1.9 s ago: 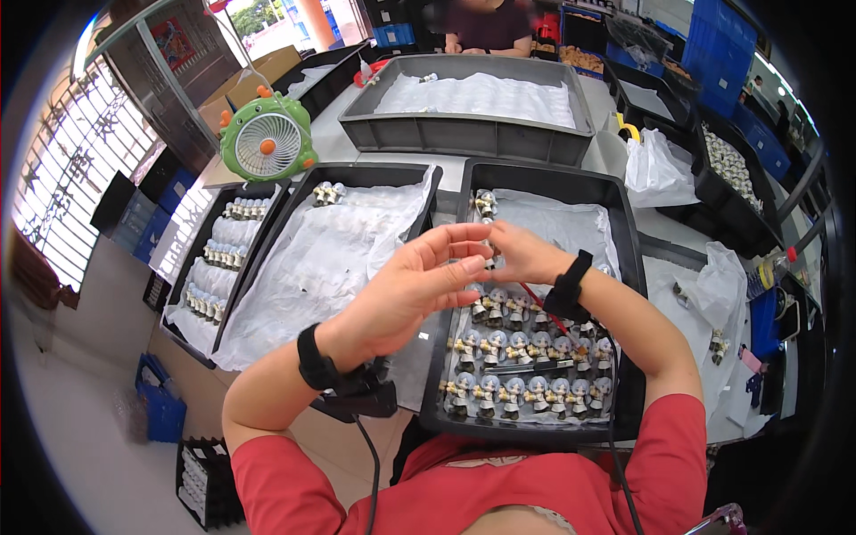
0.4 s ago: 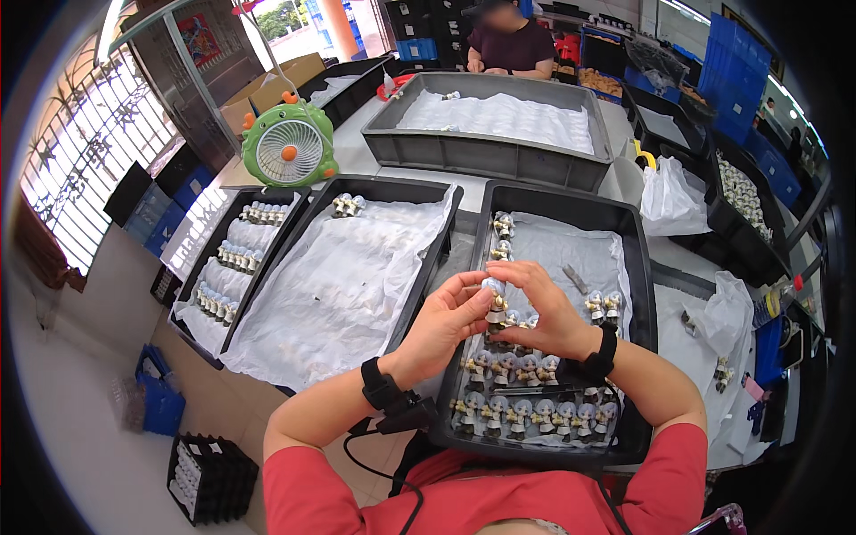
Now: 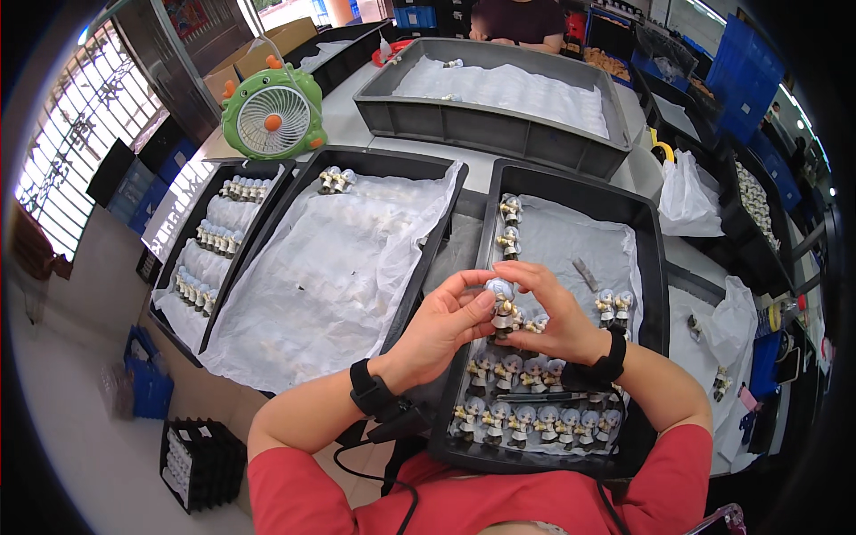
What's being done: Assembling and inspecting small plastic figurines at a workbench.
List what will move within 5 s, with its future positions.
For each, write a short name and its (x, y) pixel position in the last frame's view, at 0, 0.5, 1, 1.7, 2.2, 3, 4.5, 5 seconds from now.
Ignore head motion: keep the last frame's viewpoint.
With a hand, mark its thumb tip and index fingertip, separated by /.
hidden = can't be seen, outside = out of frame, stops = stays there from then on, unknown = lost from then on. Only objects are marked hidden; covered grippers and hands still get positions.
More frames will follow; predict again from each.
white and gold figurine with pale blue hair: (502, 305) (506, 311) (502, 310) (511, 307) (507, 311) (500, 307) (366, 166) (367, 179)
left hand: (488, 293)/(495, 276) (490, 297)/(496, 282) (480, 290)/(493, 285) (489, 302)/(496, 282) (487, 291)/(517, 285) (475, 286)/(510, 278) (380, 163)/(371, 167) (373, 187)/(361, 173)
right hand: (509, 341)/(501, 272) (509, 347)/(501, 276) (503, 350)/(500, 276) (507, 340)/(516, 276) (499, 358)/(515, 261) (505, 346)/(511, 277) (539, 290)/(537, 275) (581, 233)/(579, 219)

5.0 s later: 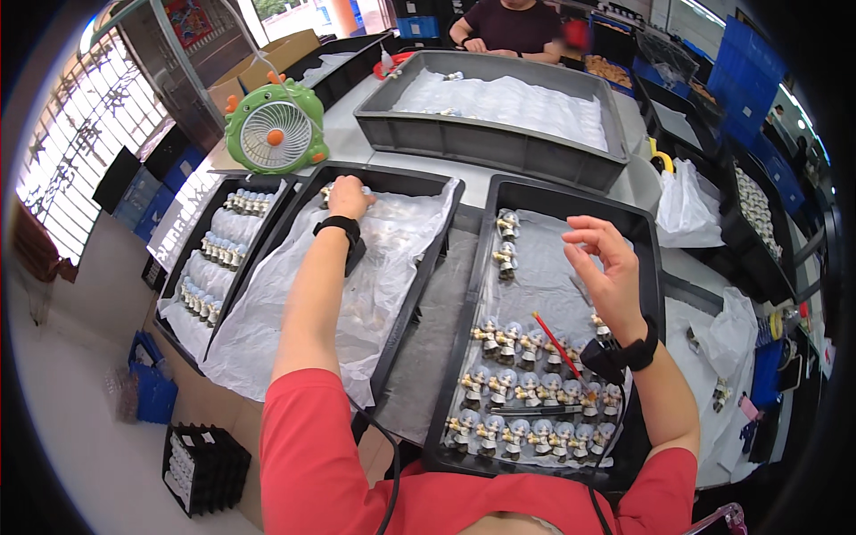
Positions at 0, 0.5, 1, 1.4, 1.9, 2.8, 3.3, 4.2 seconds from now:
left hand: (373, 203)/(361, 190) (462, 191)/(457, 182) (541, 305)/(551, 284) (478, 250)/(494, 230) outside outside outside outside
right hand: (572, 251)/(570, 237) (594, 318)/(599, 294) (599, 322)/(601, 300) (584, 298)/(590, 282) outside outside outside outside

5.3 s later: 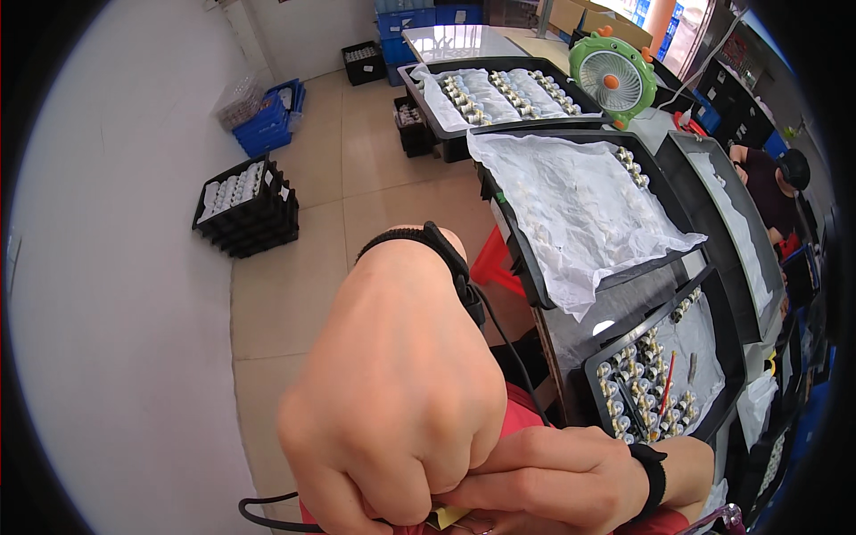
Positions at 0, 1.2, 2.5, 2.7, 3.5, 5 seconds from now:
gold binder clip: (449, 515) (515, 422) (548, 409) (554, 447) (505, 463) (452, 488)
left hand: (364, 525)/(385, 517) (435, 447)/(434, 452) (426, 385)/(441, 383) (416, 469)/(450, 480) (435, 463)/(447, 459) (430, 484)/(412, 466)
right hand: (456, 523)/(456, 493) (498, 455)/(513, 382) (560, 436)/(552, 388) (556, 479)/(561, 414) (503, 489)/(525, 437) (479, 485)/(482, 461)

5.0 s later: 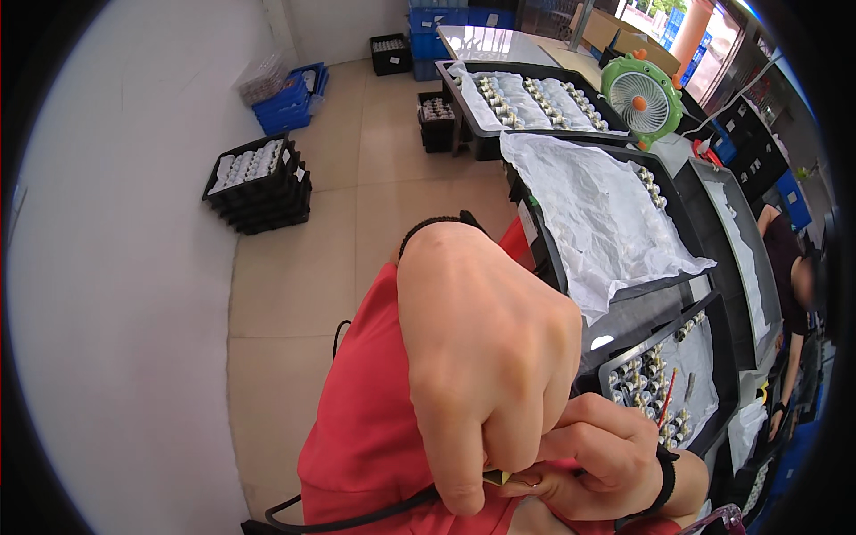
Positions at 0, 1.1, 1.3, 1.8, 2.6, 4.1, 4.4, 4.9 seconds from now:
gold binder clip: (496, 476) hidden hidden hidden (510, 440) hidden hidden (463, 428)
left hand: (481, 471)/(465, 452) (472, 451)/(447, 402) (460, 441)/(441, 408) (443, 440)/(403, 407) (468, 435)/(467, 441) (736, 336)/(732, 343) (699, 322)/(696, 328) (689, 335)/(687, 339)
right hand: (512, 476)/(522, 450) (506, 469)/(525, 445) (511, 464)/(525, 439) (510, 463)/(505, 445) (519, 456)/(506, 394) (702, 364)/(701, 361) (677, 339)/(683, 333) (671, 343)/(682, 334)

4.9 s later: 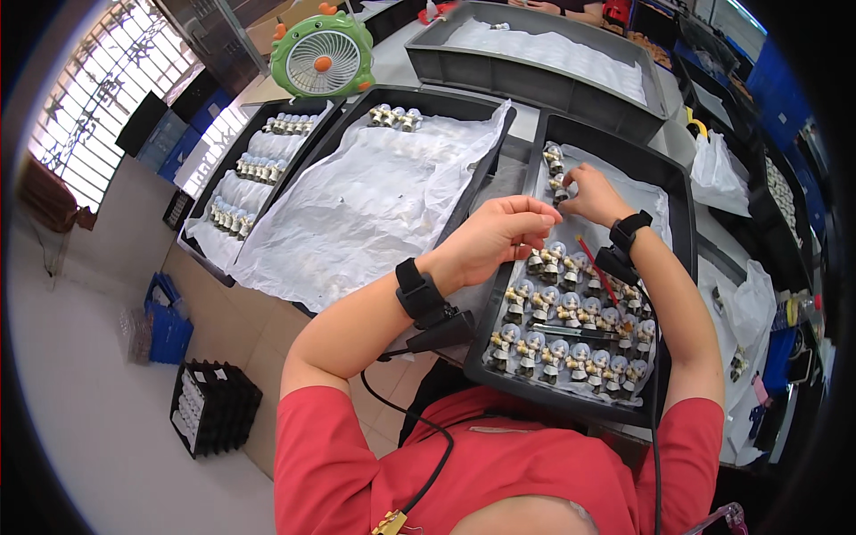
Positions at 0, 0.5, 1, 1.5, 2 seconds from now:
white and gold figurine with pale blue hair: (559, 189) (570, 191) (604, 199) (588, 196) (573, 201)
left hand: (552, 218)/(558, 219) (561, 231)/(567, 223) (557, 206)/(574, 202) (540, 205)/(565, 206) (536, 208)/(559, 216)
right hand: (566, 206)/(569, 185) (564, 210)/(567, 173) (561, 256)/(574, 189) (555, 270)/(560, 205) (552, 276)/(553, 204)

